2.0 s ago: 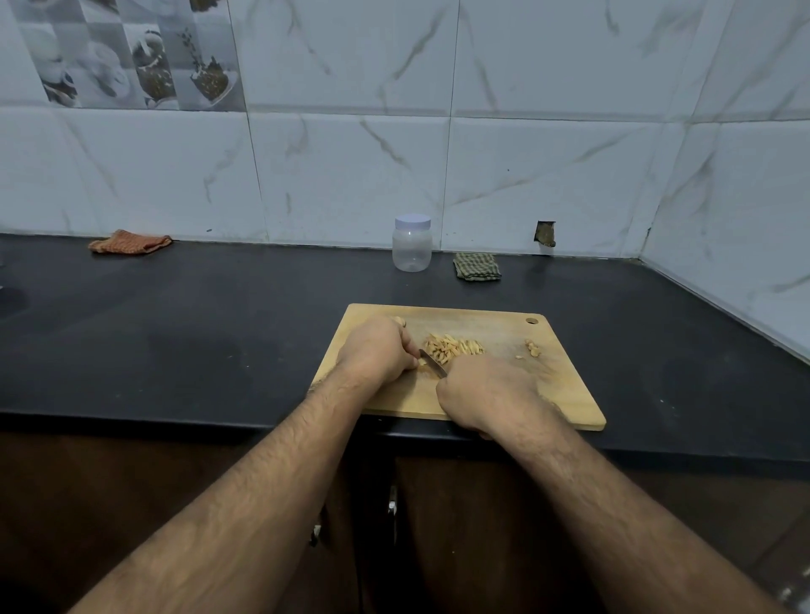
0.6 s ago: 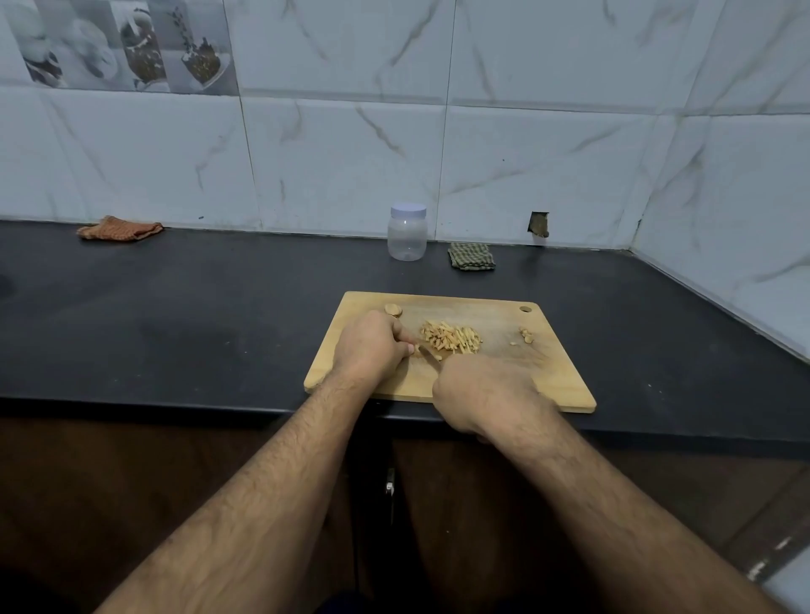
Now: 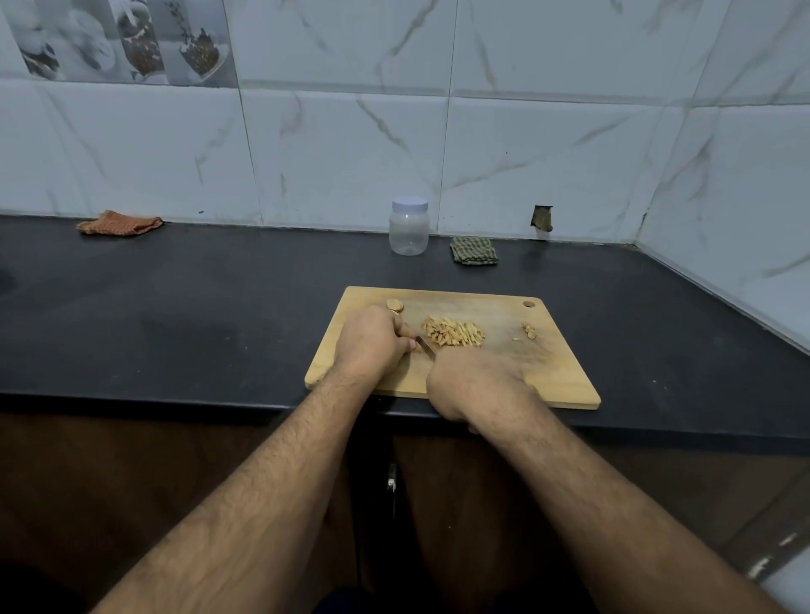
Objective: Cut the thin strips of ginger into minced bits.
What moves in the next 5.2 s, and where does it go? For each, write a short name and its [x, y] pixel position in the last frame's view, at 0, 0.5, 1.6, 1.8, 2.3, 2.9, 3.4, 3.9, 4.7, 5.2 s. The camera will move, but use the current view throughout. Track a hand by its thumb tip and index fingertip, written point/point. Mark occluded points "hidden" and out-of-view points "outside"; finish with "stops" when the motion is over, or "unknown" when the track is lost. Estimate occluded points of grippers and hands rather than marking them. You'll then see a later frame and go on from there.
ginger slice: hidden hidden hidden hidden hidden hidden hidden hidden [376, 325] [420, 344]
left hand: [414, 339]/[413, 341] [411, 340]/[411, 344] [408, 341]/[412, 343] [409, 340]/[412, 344] [409, 344]/[409, 345] [410, 346]/[409, 346] [411, 345]/[408, 345] [399, 343]/[403, 341] [380, 319]/[379, 325] [417, 340]/[410, 342]
right hand: [446, 390]/[447, 384] [442, 379]/[445, 381] [441, 379]/[438, 380] [447, 394]/[445, 391] [440, 381]/[440, 386] [434, 377]/[437, 378] [451, 397]/[450, 398] [445, 375]/[446, 381] [436, 362]/[440, 371] [453, 364]/[447, 332]

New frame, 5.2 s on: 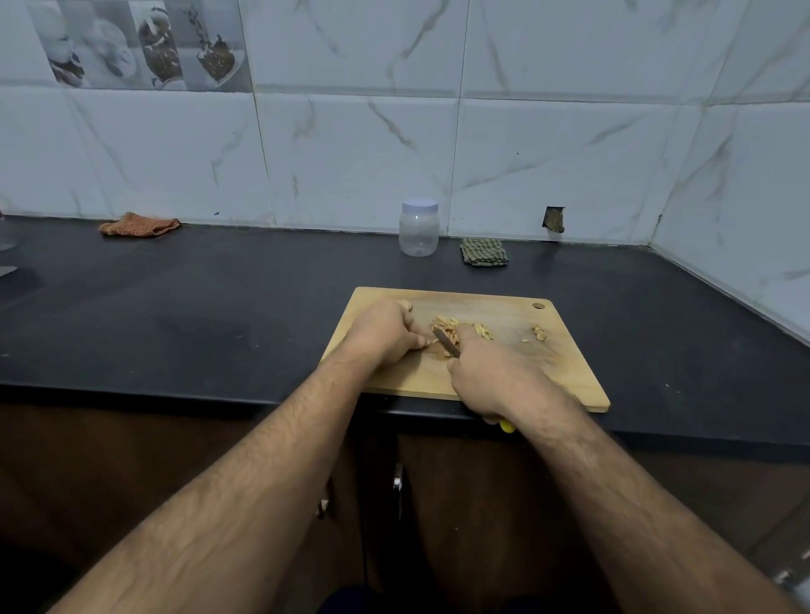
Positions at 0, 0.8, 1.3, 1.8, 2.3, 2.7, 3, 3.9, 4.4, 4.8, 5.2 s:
yellow-handled knife: [452, 348] [436, 346] [444, 354] [442, 353] [436, 351] [438, 354] [435, 350] [443, 355] [446, 342] [443, 344] [440, 347]
left hand: [423, 340]/[417, 342] [422, 343]/[418, 341] [423, 342]/[421, 341] [424, 345]/[415, 339] [424, 342]/[415, 334] [425, 343]/[398, 340] [427, 340]/[386, 332] [426, 344]/[396, 335] [381, 311]/[384, 309] [392, 313]/[396, 310] [395, 309]/[396, 309]
right hand: [459, 364]/[454, 332] [462, 361]/[426, 330] [472, 372]/[429, 336] [460, 369]/[430, 328] [470, 382]/[425, 335] [460, 375]/[432, 331] [459, 369]/[427, 327] [471, 379]/[439, 335] [471, 360]/[440, 324] [454, 354]/[434, 317] [453, 361]/[429, 325]

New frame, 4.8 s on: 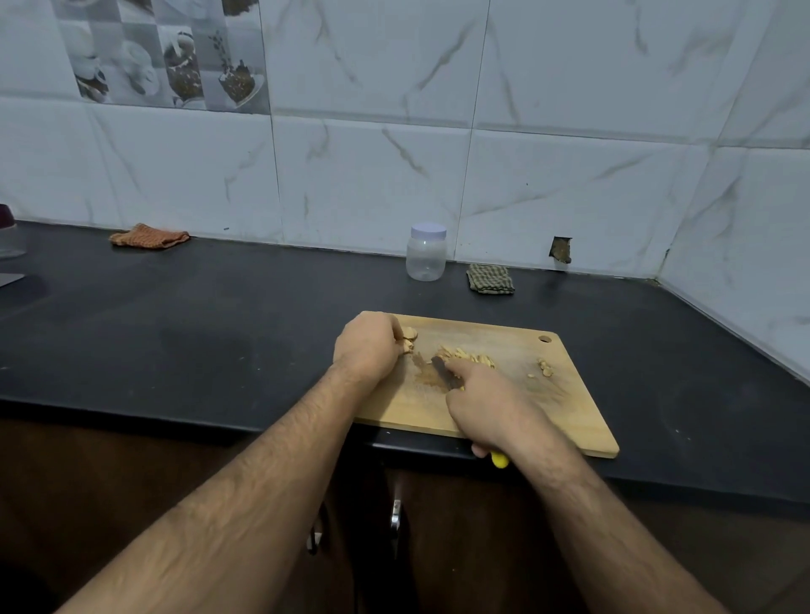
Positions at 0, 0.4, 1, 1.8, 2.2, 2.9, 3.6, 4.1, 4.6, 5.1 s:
ginger slice: [405, 346] [406, 344] [424, 374] stops
left hand: [398, 341]/[402, 338] [401, 337]/[402, 337] [418, 363]/[412, 371] [429, 371]/[427, 373] [423, 368]/[425, 370] [422, 368]/[426, 367] [421, 367]/[426, 364] [422, 365]/[426, 363] [420, 367]/[425, 368] [421, 367]/[424, 370]
right hand: [460, 389]/[441, 349] [459, 397]/[435, 357] [469, 400]/[443, 360] [465, 403]/[438, 361] [461, 402]/[436, 362] [471, 422]/[445, 373] [456, 399]/[430, 358] [472, 410]/[447, 365] [457, 402]/[432, 359] [471, 415]/[444, 368]

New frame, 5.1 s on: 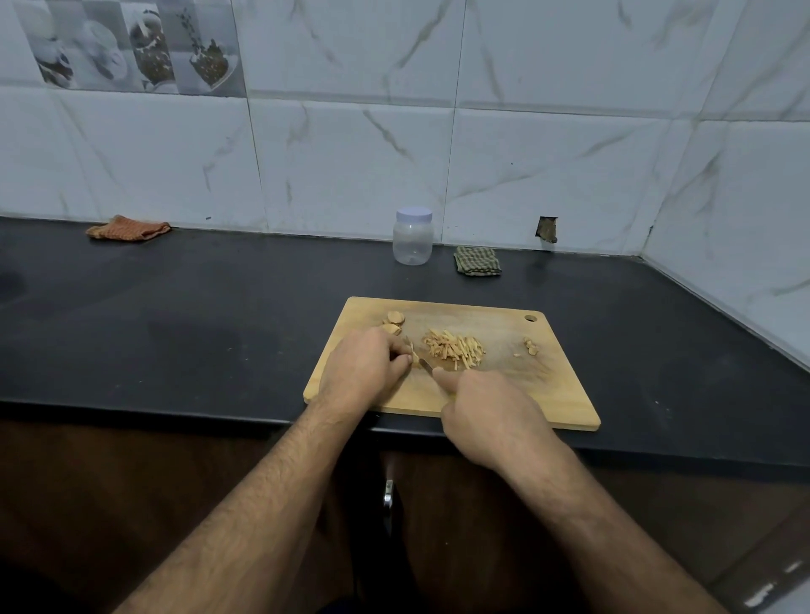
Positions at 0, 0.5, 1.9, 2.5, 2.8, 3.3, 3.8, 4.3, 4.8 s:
yellow-handled knife: [434, 376] [427, 368] [425, 369] [425, 372] [424, 371] [434, 371] [441, 361] [444, 356] [458, 379]
left hand: [408, 351]/[412, 355] [407, 352]/[410, 354] [404, 351]/[408, 357] [402, 351]/[396, 358] [401, 349]/[397, 357] [400, 349]/[401, 356] [377, 333]/[393, 334] [379, 326]/[386, 325] [386, 323]/[388, 318]
right hand: [457, 396]/[431, 352] [440, 382]/[419, 343] [442, 386]/[415, 343] [438, 388]/[417, 346] [436, 387]/[415, 347] [450, 390]/[429, 348] [457, 375]/[439, 341] [458, 370]/[439, 335] [468, 386]/[450, 353]

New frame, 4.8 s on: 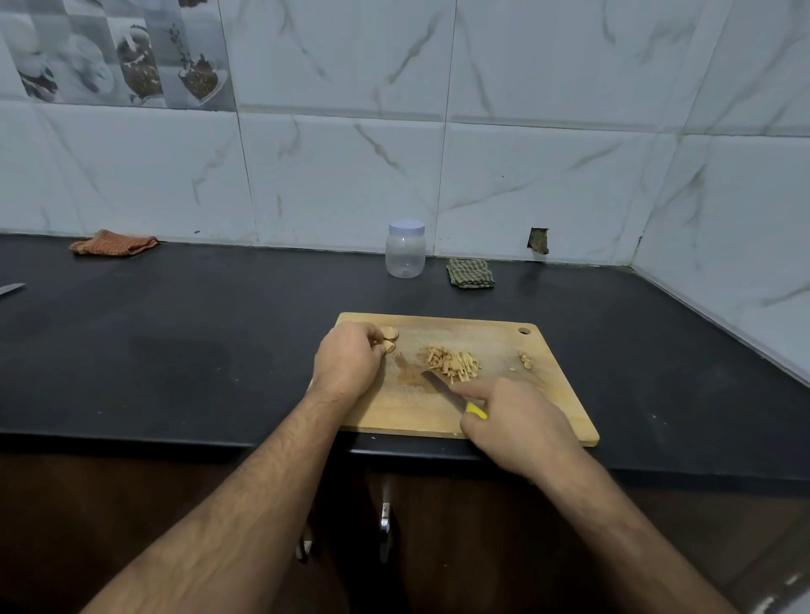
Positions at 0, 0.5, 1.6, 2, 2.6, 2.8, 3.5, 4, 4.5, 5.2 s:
yellow-handled knife: [456, 398] [456, 376] [432, 380] [425, 379] [428, 380] [423, 381] [428, 382] [419, 378] [427, 395] [417, 378]
ginger slice: [386, 346] [388, 342] [413, 375] stops
left hand: [380, 340]/[383, 334] [388, 342]/[384, 344] [407, 369]/[412, 369] [407, 367]/[410, 366] [409, 364]/[410, 358] [407, 363]/[408, 357] [405, 364]/[409, 357] [403, 363]/[408, 357] [403, 363]/[406, 360] [400, 366]/[408, 367]
right hand: [466, 405]/[447, 371] [461, 387]/[448, 351] [449, 395]/[436, 389] [441, 399]/[429, 395] [445, 407]/[433, 398] [436, 404]/[425, 396] [445, 409]/[432, 402] [433, 398]/[420, 390] [443, 425]/[433, 418] [433, 401]/[422, 397]

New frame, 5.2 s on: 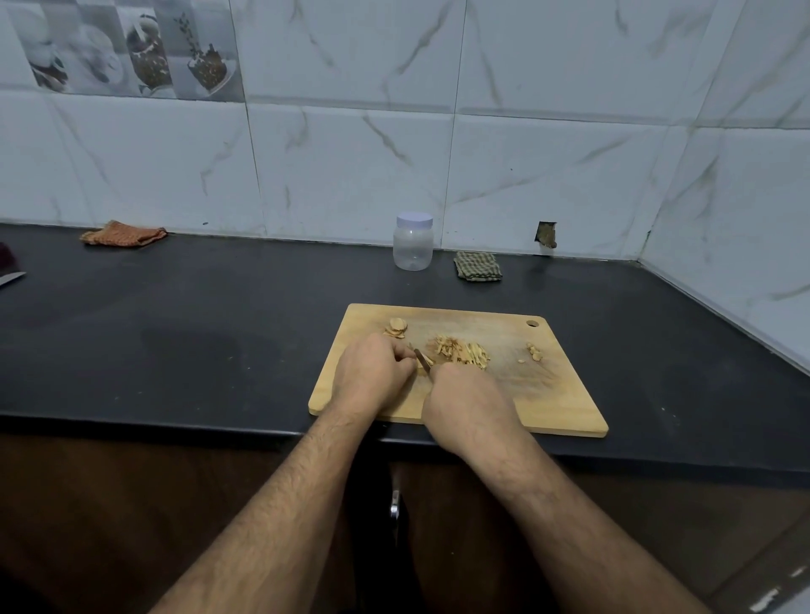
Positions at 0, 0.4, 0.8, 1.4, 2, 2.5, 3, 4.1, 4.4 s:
yellow-handled knife: [427, 367] [437, 383] [432, 375] [435, 383] [425, 371] [438, 387] [425, 372] [424, 375] [430, 385]
right hand: [443, 390]/[431, 386] [453, 416]/[442, 414] [448, 396]/[433, 388] [454, 412]/[443, 408] [442, 394]/[427, 385] [456, 415]/[441, 403] [439, 395]/[427, 389] [437, 397]/[423, 384] [448, 410]/[430, 398]

